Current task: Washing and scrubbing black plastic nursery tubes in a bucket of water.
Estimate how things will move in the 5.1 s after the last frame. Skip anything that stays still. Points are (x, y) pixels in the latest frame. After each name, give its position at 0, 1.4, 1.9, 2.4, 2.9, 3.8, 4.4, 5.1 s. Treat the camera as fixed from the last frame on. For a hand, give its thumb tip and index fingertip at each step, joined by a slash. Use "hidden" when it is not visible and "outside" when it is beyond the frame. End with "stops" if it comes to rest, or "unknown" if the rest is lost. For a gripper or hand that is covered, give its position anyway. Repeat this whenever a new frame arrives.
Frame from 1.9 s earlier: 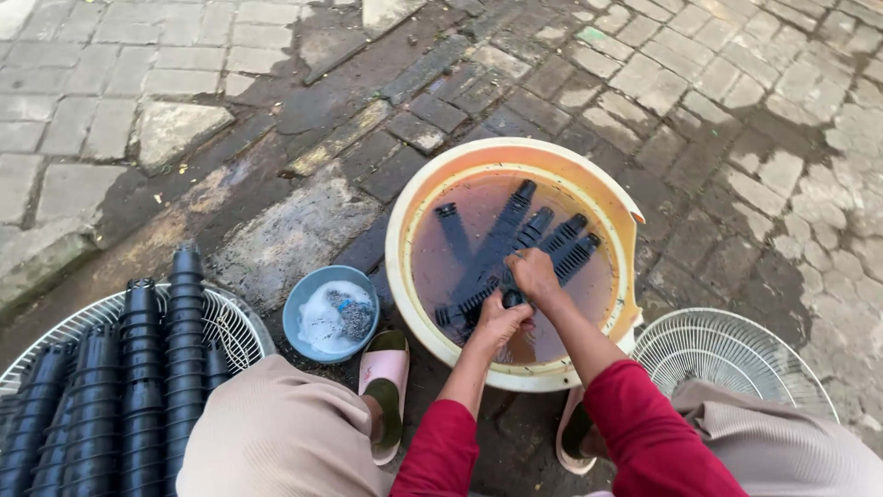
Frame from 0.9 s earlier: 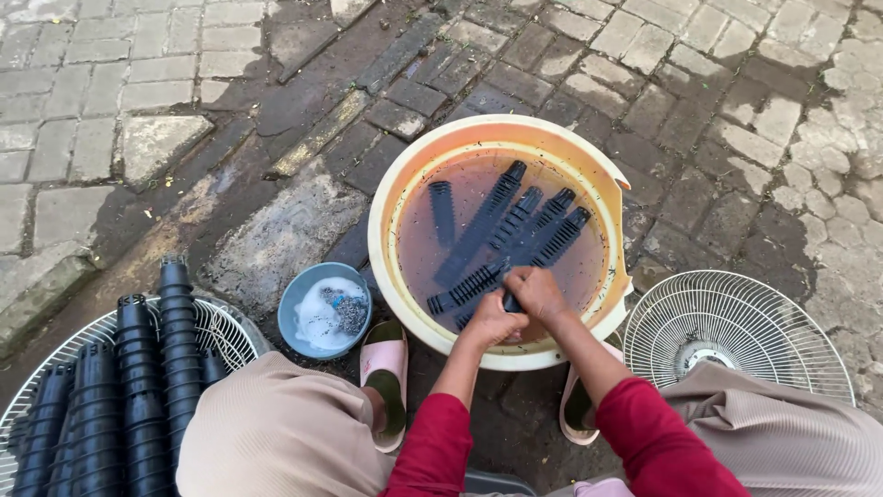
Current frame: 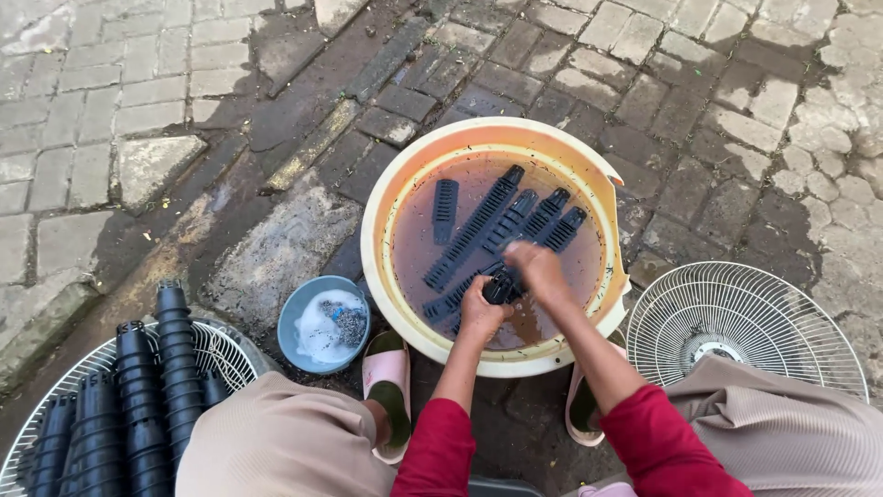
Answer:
dark green scouring pad: hidden (543, 285) hidden hidden hidden hidden (656, 329) (656, 329)
small black nursery pot: (497, 290) (522, 306) hidden hidden hidden (508, 291) (477, 278) (488, 270)
left hand: (514, 305)/(498, 286) (527, 285)/(522, 301) (518, 340)/(504, 324) (492, 275)/(509, 295) (496, 279)/(496, 286) (527, 300)/(512, 274) (462, 261)/(509, 260) (488, 275)/(471, 287)
right hand: (513, 246)/(507, 254) (548, 242)/(543, 264) (515, 289)/(517, 288) (493, 269)/(499, 262) (497, 272)/(502, 268) (516, 246)/(521, 248) (660, 242)/(664, 239) (512, 268)/(507, 268)

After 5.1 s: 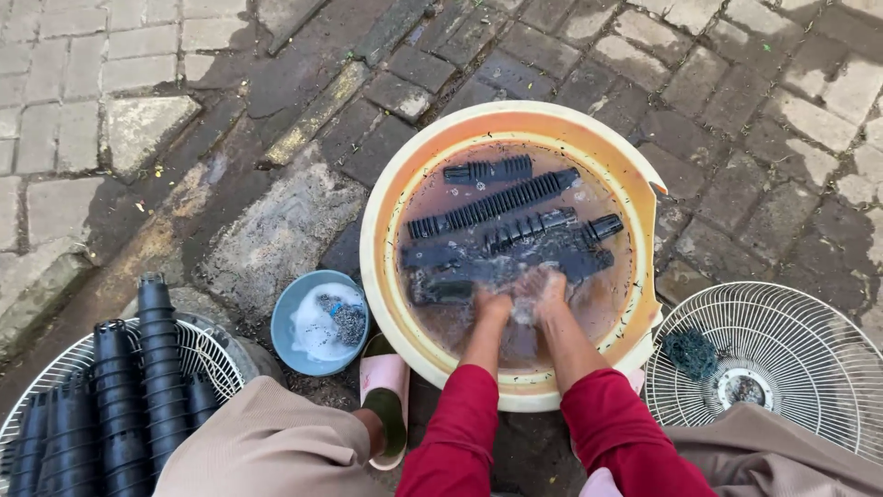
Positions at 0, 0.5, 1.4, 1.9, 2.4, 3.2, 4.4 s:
small black nursery pot: (513, 274) (520, 266) (553, 270) (560, 269) (548, 259) hidden hidden
long stack of black nursery pots: hidden hidden (500, 279) (520, 289) (522, 284) (482, 274) (502, 269)
left hand: (512, 274)/(492, 283) (535, 282)/(519, 258) (503, 295)/(475, 267) (539, 309)/(530, 283) (529, 321)/(520, 293) (462, 244)/(489, 259) (485, 242)/(492, 245)
right hand: (539, 265)/(533, 266) (512, 267)/(518, 246) (557, 252)/(555, 256) (576, 245)/(558, 249) (564, 248)/(562, 240) (554, 263)/(561, 246) (519, 253)/(519, 238)

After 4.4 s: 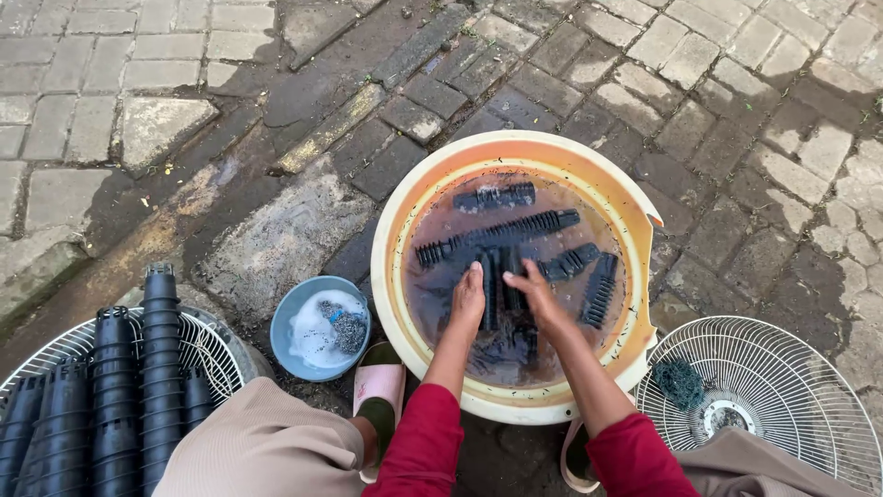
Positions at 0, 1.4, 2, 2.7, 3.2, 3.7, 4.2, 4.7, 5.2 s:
dark green scouring pad: (677, 384) (677, 384) (661, 367) (539, 261) (542, 235) (554, 252) (551, 251) (556, 263) (551, 273)
long stack of black nursery pots: (490, 290) (516, 297) (512, 301) (516, 318) (518, 295) (495, 301) (485, 290) (483, 294) (491, 298)
left hand: (474, 263)/(480, 268) (511, 280)/(509, 274) (498, 270)/(528, 295) (506, 270)/(531, 291) (542, 281)/(523, 271) (532, 296)/(507, 270) (523, 289)/(499, 266) (518, 301)/(502, 275) (525, 303)/(502, 281)
right hand: (507, 275)/(507, 262) (524, 277)/(528, 257) (653, 376)/(675, 356) (549, 269)/(546, 240) (541, 224)/(525, 227) (537, 233)/(536, 250) (543, 253)/(540, 257) (554, 241)/(546, 251) (539, 270)/(537, 271)

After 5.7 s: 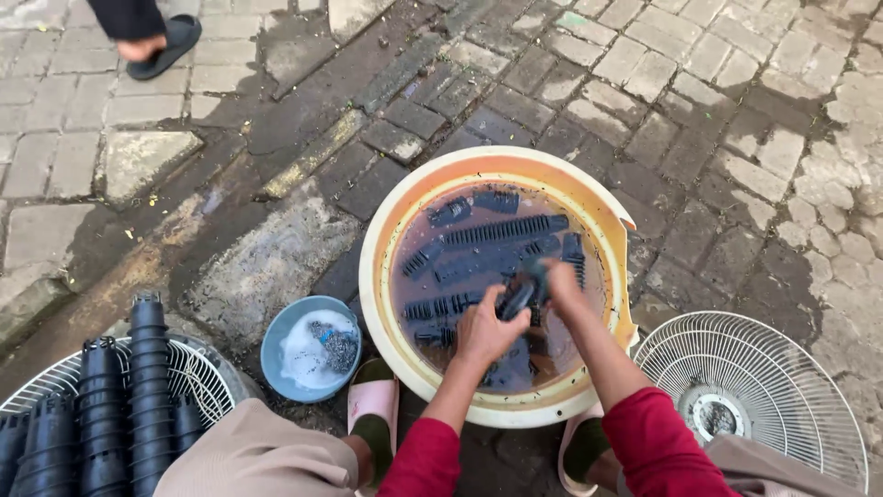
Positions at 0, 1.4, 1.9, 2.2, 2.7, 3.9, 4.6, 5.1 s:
dark green scouring pad: (535, 277) hidden hidden (556, 333) hidden hidden hidden hidden
long stack of black nursery pots: (508, 306) (465, 319) (467, 314) (455, 321) (471, 321) (468, 328) (479, 330) (486, 332)
short stack of black pots: hidden hidden hidden hidden hidden (507, 261) (513, 293) (500, 272)
left hand: (528, 308)/(505, 288) (453, 274)/(464, 284) (458, 276)/(469, 282) (442, 283)/(445, 287) (454, 279)/(476, 289) (452, 278)/(464, 294) (454, 280)/(481, 300) (473, 276)/(503, 309)
right hand: (544, 265)/(537, 269) (509, 271)/(521, 260) (490, 316)/(493, 313) (468, 302)/(464, 285) (513, 282)/(498, 270) (516, 277)/(513, 243) (518, 309)/(509, 282) (518, 277)/(490, 263)

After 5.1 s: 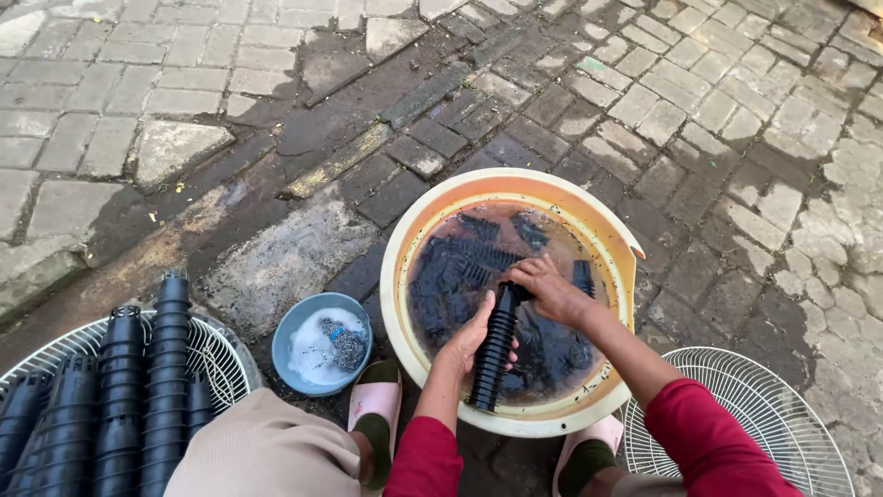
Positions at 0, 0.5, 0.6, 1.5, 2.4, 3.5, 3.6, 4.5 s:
long stack of black nursery pots: (495, 348) (492, 333) (478, 318) (486, 320) (501, 304) (481, 288) stops
short stack of black pots: hidden hidden hidden hidden hidden (538, 227) (535, 225) (547, 243)
left hand: (486, 292)/(513, 327) (493, 291)/(505, 298) (463, 277)/(485, 299) (475, 284)/(489, 290) (504, 295)/(505, 279) (479, 284)/(479, 277) (485, 282)/(479, 269) (487, 278)/(484, 266)
right hand: (530, 296)/(504, 281) (514, 282)/(486, 246) (519, 263)/(497, 225) (528, 243)/(534, 226) (533, 250)/(527, 233) (544, 247)/(553, 246) (530, 234)/(539, 222) (554, 234)/(544, 210)

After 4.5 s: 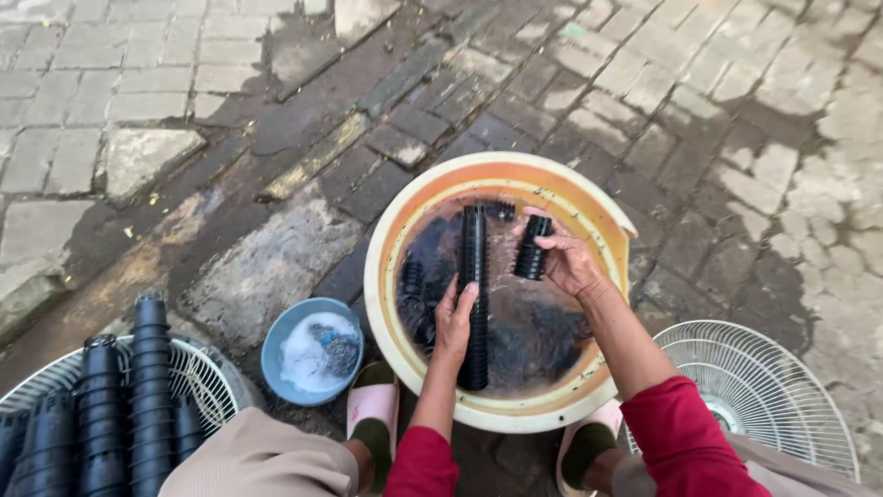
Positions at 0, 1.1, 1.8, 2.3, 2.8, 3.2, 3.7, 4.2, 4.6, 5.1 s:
long stack of black nursery pots: (473, 297) (489, 280) (500, 227) (327, 175) outside outside outside stops
short stack of black pots: (533, 247) (509, 187) hidden hidden hidden hidden hidden hidden hidden hidden
ribbed stack of black nursery pots: hidden hidden hidden hidden hidden hidden hidden (483, 280) (472, 291) (453, 289)
left hand: (472, 287)/(470, 272) (489, 290)/(490, 267) (506, 257)/(484, 226) (362, 198)/(329, 163) outside outside (15, 454)/outside (441, 268)/(431, 258) (420, 276)/(424, 291) (439, 272)/(433, 270)
right hand: (539, 237)/(527, 211) (498, 190)/(505, 160) (544, 176)/(530, 178) (421, 101)/(385, 106) (8, 428)/(45, 394) (89, 398)/(93, 382) (257, 271)/(250, 254) (535, 269)/(533, 258) (502, 290)/(513, 289) (468, 335)/(475, 313)

